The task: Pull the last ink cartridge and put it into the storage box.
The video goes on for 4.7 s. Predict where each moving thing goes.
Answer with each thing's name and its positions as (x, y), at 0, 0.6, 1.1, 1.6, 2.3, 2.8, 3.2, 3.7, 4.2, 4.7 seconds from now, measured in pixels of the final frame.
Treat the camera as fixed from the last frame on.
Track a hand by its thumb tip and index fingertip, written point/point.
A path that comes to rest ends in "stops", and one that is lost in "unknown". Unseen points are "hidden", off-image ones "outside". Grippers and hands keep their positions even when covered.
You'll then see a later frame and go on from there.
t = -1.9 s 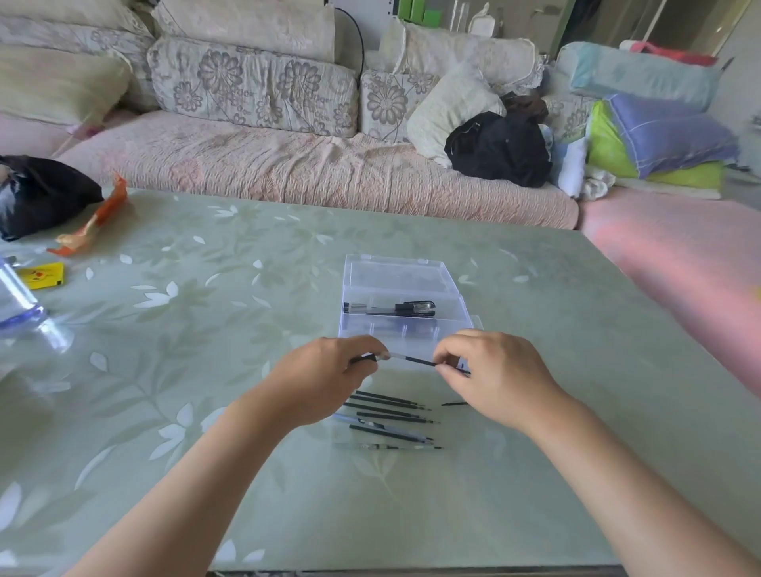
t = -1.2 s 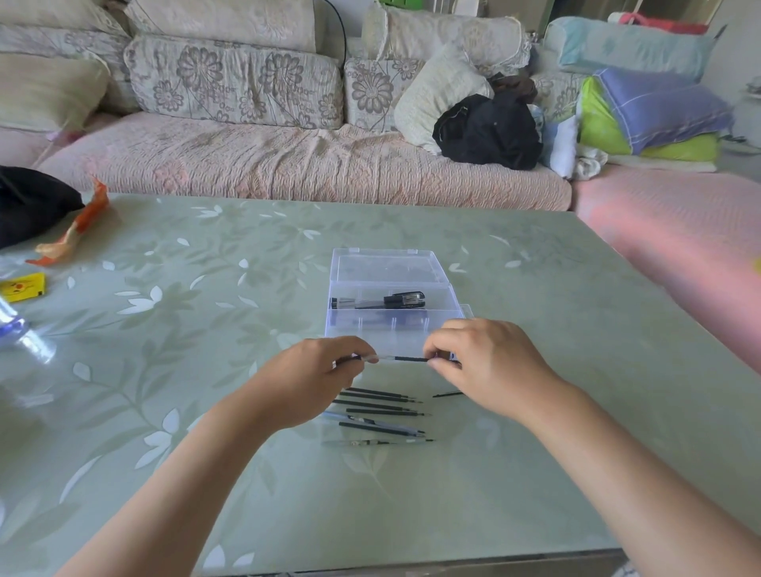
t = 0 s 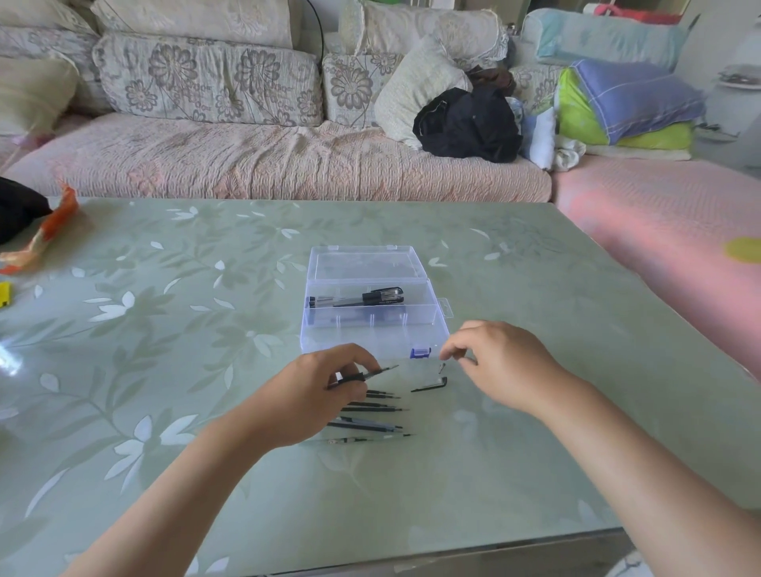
small silver pen tip: (442, 368) (416, 360) (389, 352) (378, 359) (370, 373) (372, 382) (372, 385) (375, 382) (378, 379) (381, 376)
left hand: (359, 382)/(378, 373) (361, 384)/(382, 376) (359, 375)/(378, 363) (357, 371)/(376, 362) (363, 374)/(373, 385) (361, 385)/(359, 400) (361, 386)/(363, 393) (363, 389)/(367, 394) (363, 388)/(365, 395) (357, 377)/(362, 380)
right hand: (465, 352)/(441, 355) (447, 358)/(442, 366) (397, 346)/(391, 349) (386, 353)/(382, 353) (377, 370)/(379, 374) (374, 382)/(387, 386) (375, 383)/(386, 389) (373, 385)/(382, 387) (377, 387)/(383, 392) (441, 373)/(425, 365)

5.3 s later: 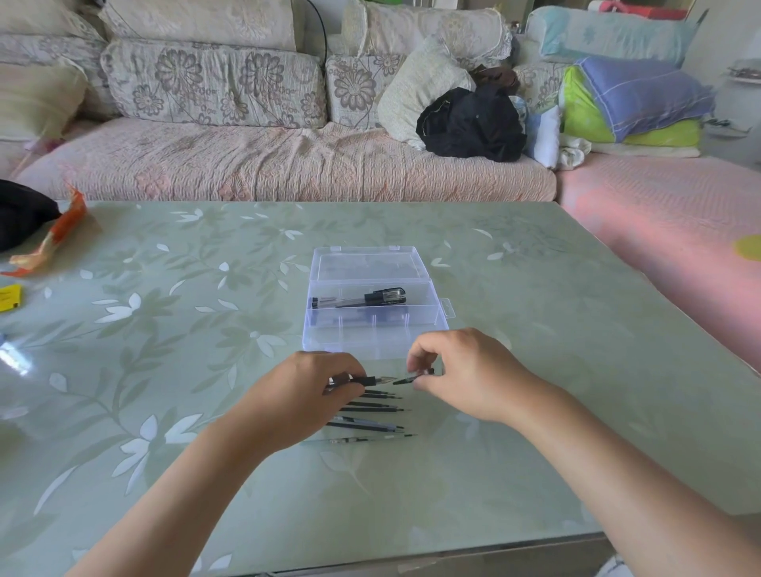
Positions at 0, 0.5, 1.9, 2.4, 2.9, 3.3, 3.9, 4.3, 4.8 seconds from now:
clear pen barrel with black grip: (350, 382) (352, 384) (357, 300) (353, 302) stops
pen cap with black clip: (413, 377) (397, 381) (385, 292) (378, 296) stops
bunch of ink cartridges: (369, 416) (369, 416) (369, 416) (369, 416) (369, 416) (349, 421) (351, 424) (352, 424) (364, 337)
left hand: (360, 381)/(365, 384) (363, 385)/(370, 388) (341, 350)/(347, 322) (337, 352)/(350, 323) (334, 435)/(341, 367) (342, 434)/(347, 410) (344, 419)/(342, 407) (348, 415)/(341, 406) (359, 342)/(357, 328)
right hand: (414, 378)/(414, 370) (389, 389)/(384, 376) (391, 287)/(385, 286) (394, 295)/(379, 290) (356, 432)/(360, 398) (359, 421)/(359, 400) (362, 412)/(363, 401) (365, 415)/(368, 408) (394, 330)/(387, 336)

